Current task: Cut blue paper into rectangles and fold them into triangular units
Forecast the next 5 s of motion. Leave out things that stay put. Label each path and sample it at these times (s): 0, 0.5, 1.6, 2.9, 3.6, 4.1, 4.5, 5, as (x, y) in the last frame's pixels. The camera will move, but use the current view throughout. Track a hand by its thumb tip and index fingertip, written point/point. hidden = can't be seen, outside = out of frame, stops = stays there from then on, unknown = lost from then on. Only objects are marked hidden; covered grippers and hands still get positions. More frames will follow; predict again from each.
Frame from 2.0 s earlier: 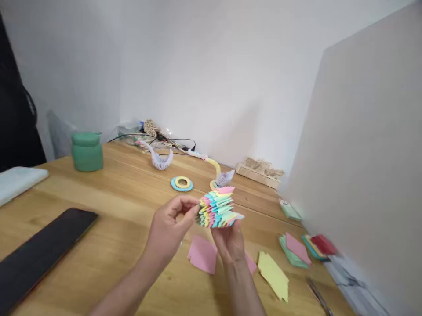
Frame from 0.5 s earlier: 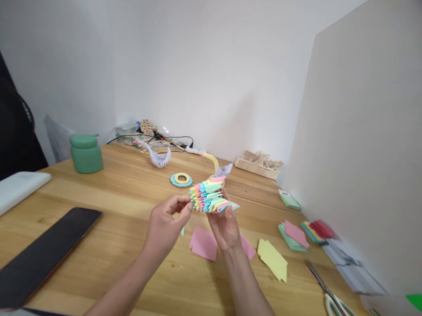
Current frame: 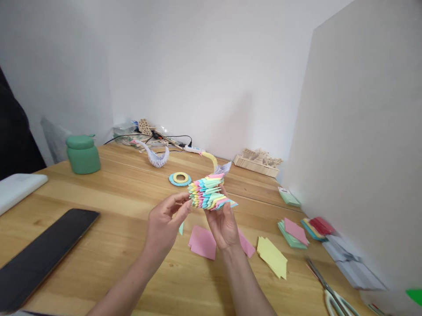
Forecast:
multicolored modular origami swan body: (208, 193) (208, 193) (210, 198) (213, 205) (213, 206) (212, 205) (205, 192) (191, 163)
left hand: (192, 202)/(191, 196) (190, 202)/(192, 194) (186, 202)/(188, 199) (193, 209)/(193, 199) (196, 207)/(196, 207) (193, 206)/(193, 209) (185, 196)/(179, 169) (192, 174)/(185, 146)
right hand: (228, 200)/(221, 186) (227, 199)/(219, 184) (235, 203)/(223, 188) (234, 204)/(217, 196) (234, 205)/(214, 196) (232, 205)/(214, 196) (222, 193)/(217, 179) (193, 164)/(196, 145)

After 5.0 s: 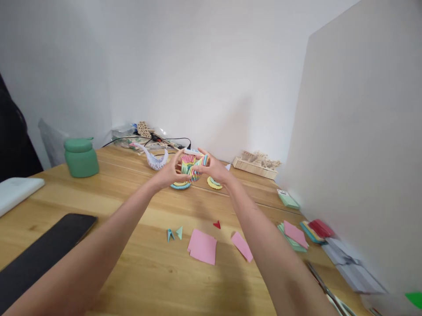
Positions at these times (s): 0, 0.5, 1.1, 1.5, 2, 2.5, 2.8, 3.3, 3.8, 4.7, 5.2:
multicolored modular origami swan body: (191, 166) (182, 167) (182, 171) stops
left hand: (192, 177)/(185, 149) (185, 172)/(176, 153) (184, 177)/(176, 159) (183, 179)/(171, 159) (182, 178)/(174, 160) (182, 180)/(177, 162) (181, 180)/(175, 162) (180, 179)/(176, 162) (179, 180)/(176, 162) (179, 186)/(172, 162) (177, 188)/(175, 167)
right hand: (193, 167)/(195, 148) (183, 162)/(187, 150) (185, 167)/(191, 154) (186, 170)/(192, 157) (186, 171)/(188, 163) (188, 172)/(187, 167) (186, 174)/(187, 166) (185, 176)/(186, 166) (184, 176)/(185, 167) (186, 183)/(187, 168) unknown

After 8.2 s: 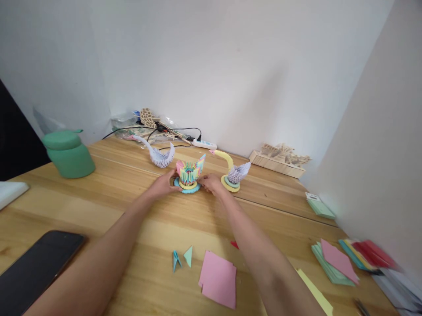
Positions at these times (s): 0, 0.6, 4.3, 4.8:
left hand: (184, 189)/(182, 169) (183, 189)/(181, 168) outside/(178, 313) (190, 254)/(192, 252)

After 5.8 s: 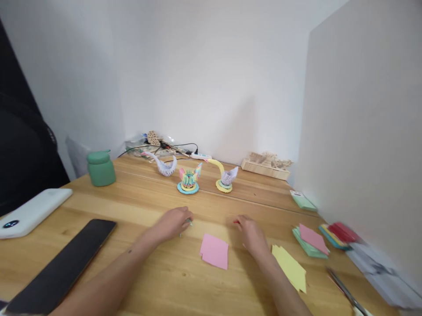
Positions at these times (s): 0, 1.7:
left hand: (187, 221)/(191, 223) (160, 159)/(160, 159)
right hand: (240, 223)/(236, 226) (212, 257)/(204, 239)

